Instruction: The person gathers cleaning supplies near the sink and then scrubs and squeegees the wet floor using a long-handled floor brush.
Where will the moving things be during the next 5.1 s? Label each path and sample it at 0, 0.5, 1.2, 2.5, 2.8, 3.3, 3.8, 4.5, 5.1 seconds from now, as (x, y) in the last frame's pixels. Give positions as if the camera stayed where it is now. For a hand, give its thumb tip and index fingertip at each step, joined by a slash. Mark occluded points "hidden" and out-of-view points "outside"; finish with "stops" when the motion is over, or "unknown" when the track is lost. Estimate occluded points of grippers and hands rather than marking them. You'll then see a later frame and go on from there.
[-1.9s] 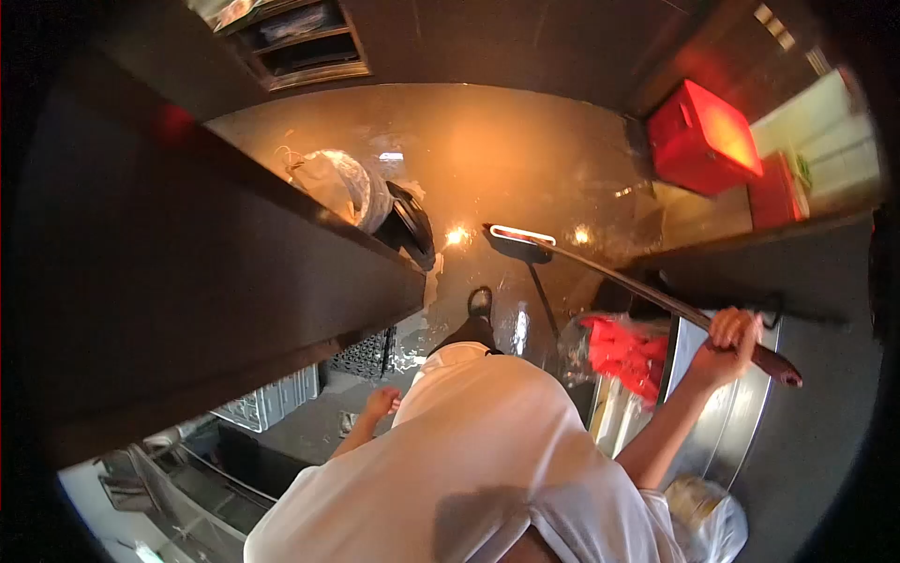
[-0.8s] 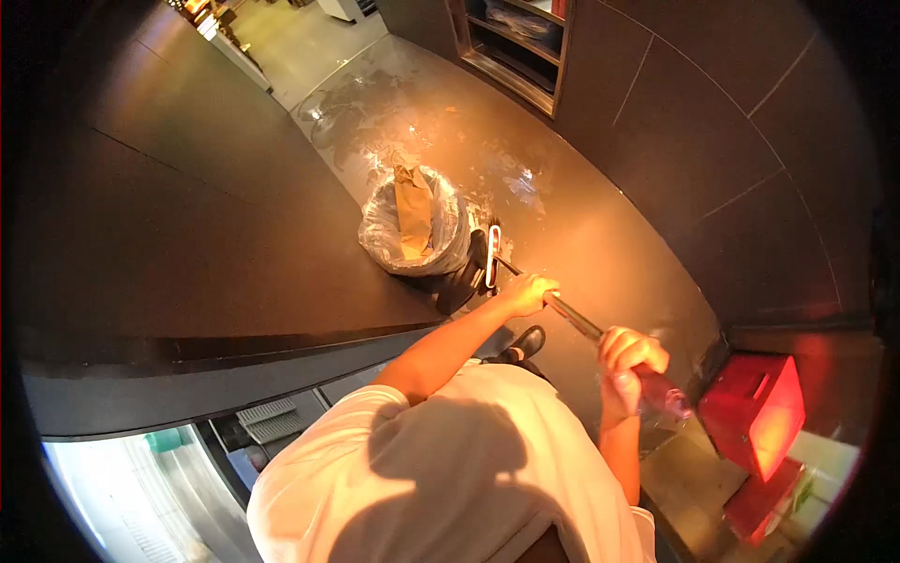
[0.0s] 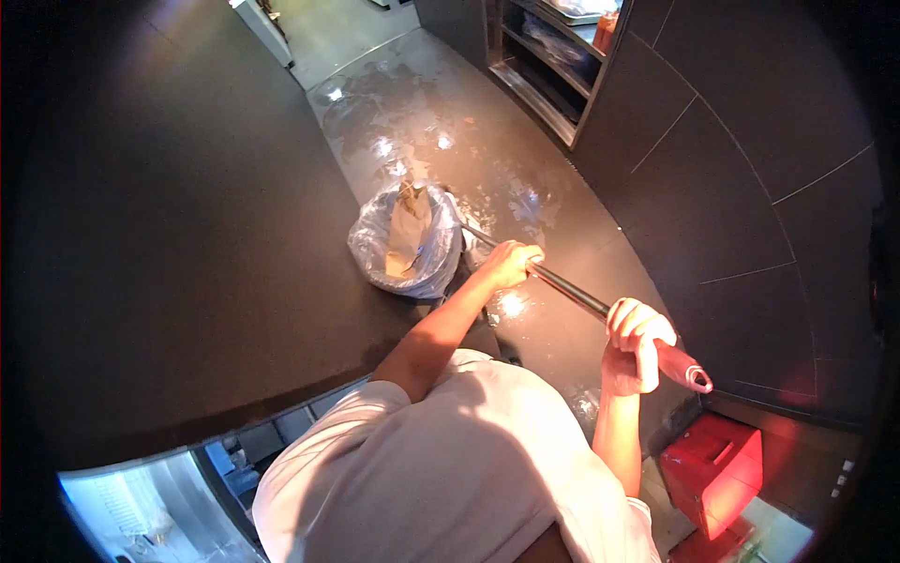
long-handled floor brush: (541, 273) (531, 211) (500, 84) (399, 5) outside (308, 31) (309, 25) (298, 16) (356, 2)
left hand: (530, 268)/(535, 260) (541, 234)/(543, 232) (506, 115)/(498, 124) (431, 29)/(430, 30) (393, 13)/(394, 12) (320, 44)/(319, 44) (335, 33)/(335, 34) (316, 28)/(314, 31) (382, 17)/(386, 15)
right hand: (640, 338)/(634, 351) (661, 235)/(663, 262) (516, 37)/(523, 38) outside outside (306, 16)/(309, 15) outside outside outside

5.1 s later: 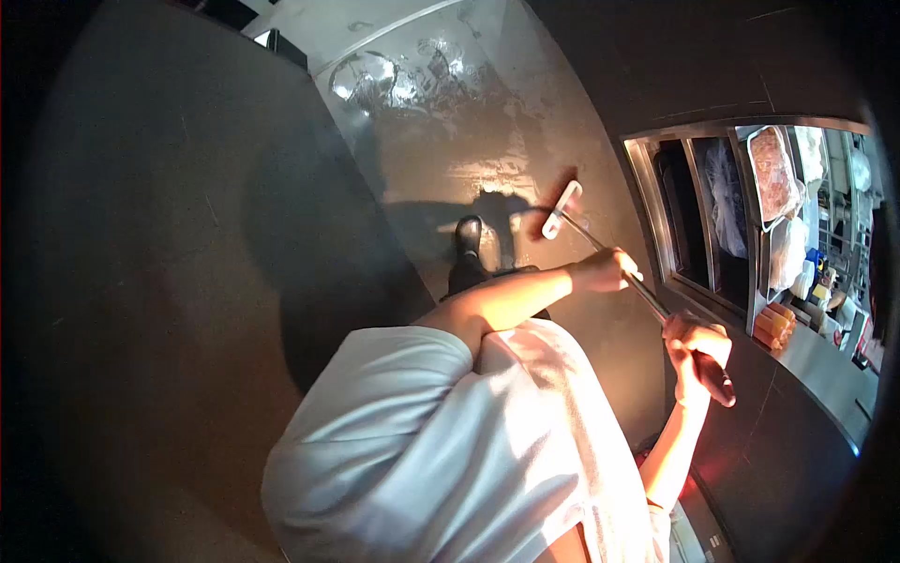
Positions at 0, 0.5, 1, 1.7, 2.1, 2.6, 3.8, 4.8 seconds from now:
long-handled floor brush: (626, 276) (550, 163) (462, 102) (666, 320) (663, 318) (681, 378) (656, 441) (632, 394)
left hand: (632, 284)/(639, 280) (548, 169)/(559, 164) (464, 109)/(458, 107) (645, 325)/(654, 323) (631, 286)/(621, 278) (655, 355)/(655, 352) (631, 436)/(628, 429) (604, 390)/(604, 379)
right hand: (676, 343)/(690, 359) (708, 306)/(703, 296) (504, 127)/(504, 132) (706, 352)/(701, 368) (709, 399)/(703, 404) (696, 443)/(691, 445) (661, 504)/(656, 506) (612, 488)/(605, 480)

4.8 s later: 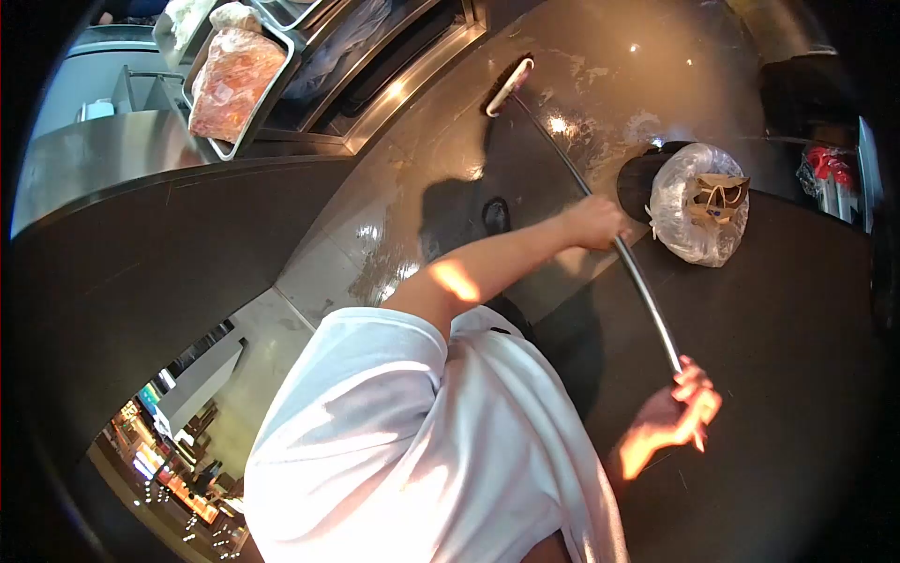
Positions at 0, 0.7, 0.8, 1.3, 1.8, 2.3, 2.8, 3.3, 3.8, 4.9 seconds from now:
long-handled floor brush: (615, 238) (531, 306) (542, 328) (553, 292) (730, 89) hidden hidden outside outside hidden
left hand: (622, 238)/(606, 236) (553, 291)/(553, 288) (568, 309)/(572, 305) (558, 243)/(537, 247) (694, 102)/(697, 91) unknown
right hand: (709, 394)/(689, 403) (593, 477)/(582, 488) (566, 537)/(557, 539) (636, 407)/(634, 431) (781, 73)/(792, 102) unknown

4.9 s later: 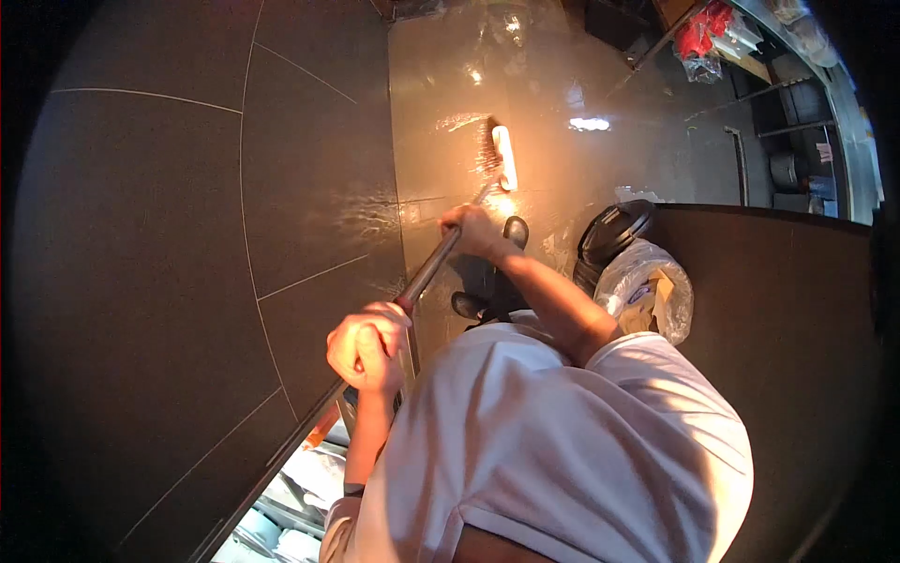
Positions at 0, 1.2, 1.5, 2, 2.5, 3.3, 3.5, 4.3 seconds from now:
long-handled floor brush: (450, 239) (515, 169) (425, 153) (387, 173) (410, 94) (449, 205) (466, 150) (679, 109)
left hand: (362, 319)/(389, 329) (365, 196)/(386, 211) (221, 186)/(237, 209) (255, 205)/(272, 193) (459, 102)/(449, 80) (464, 205)/(462, 200) (475, 162)/(476, 158) (679, 147)/(680, 143)
right hand: (443, 233)/(452, 233) (496, 193)/(500, 187) (426, 181)/(428, 171) (411, 187)/(405, 181) (363, 60)/(384, 63) (514, 111)/(553, 139) (583, 89)/(600, 122) (803, 142)/(797, 178)

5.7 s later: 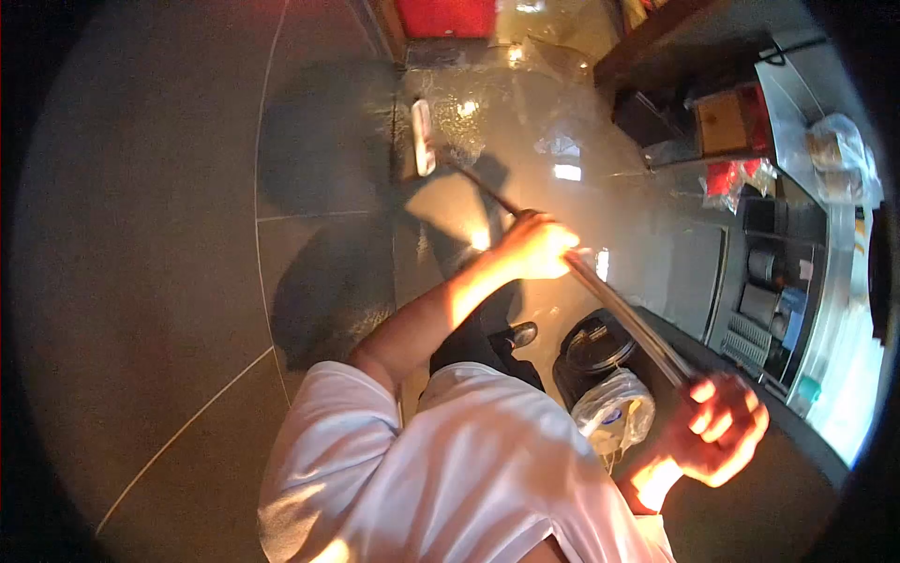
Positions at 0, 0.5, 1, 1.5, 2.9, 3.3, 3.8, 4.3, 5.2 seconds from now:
long-handled floor brush: (570, 259) (642, 318) (699, 345) (491, 144) (597, 430) (603, 506) (532, 487) (604, 461) (576, 468)
left hand: (564, 256)/(559, 249) (633, 313)/(621, 308) (693, 335)/(682, 328) (507, 132)/(492, 138) (603, 393)/(600, 389) (621, 463)/(608, 457) (538, 442)/(528, 443) (621, 418)/(617, 416) (576, 411)/(586, 407)
right hand: (749, 410)/(720, 427) (725, 392)/(697, 413) (750, 522)/(726, 529) (537, 194)/(539, 218) (607, 504)/(595, 511) outside (584, 553)/(579, 555) (567, 524)/(570, 532) (579, 549)/(577, 553)

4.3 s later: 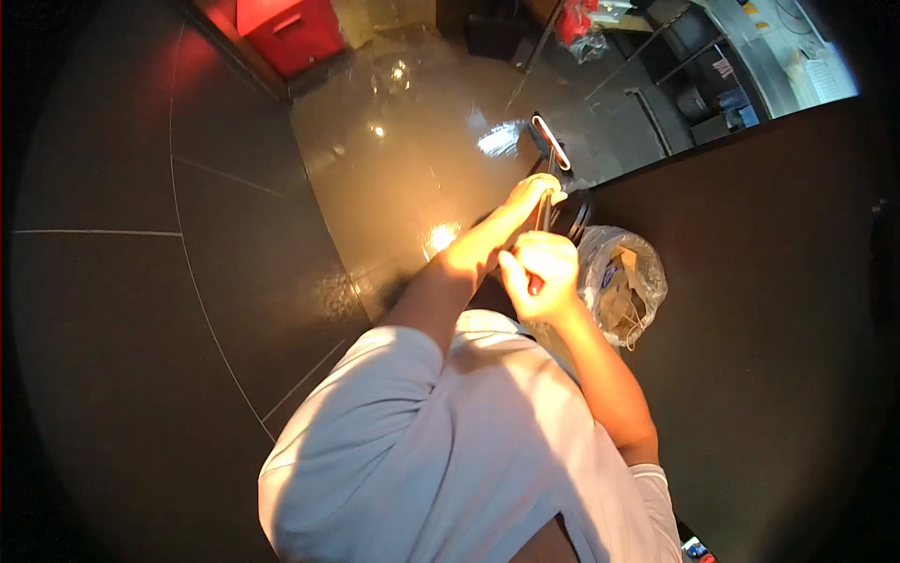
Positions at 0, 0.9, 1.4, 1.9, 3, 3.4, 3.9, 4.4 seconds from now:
long-handled floor brush: (544, 208) (497, 217) (486, 168) (390, 114) (292, 67) (330, 76) (494, 60) (459, 155)
left hand: (563, 197)/(555, 195) (504, 216)/(507, 199) (503, 195)/(512, 184) (420, 139)/(421, 142) (314, 86)/(311, 85) (352, 100)/(349, 100) (522, 84)/(513, 91) (429, 175)/(427, 177)
right hand: (509, 259)/(535, 282) (518, 235)/(540, 267) (769, 200)/(734, 249) (428, 27)/(429, 56) (307, 33)/(300, 50) (369, 27)/(367, 47) (462, 18)/(479, 37) (544, 99)/(554, 134)

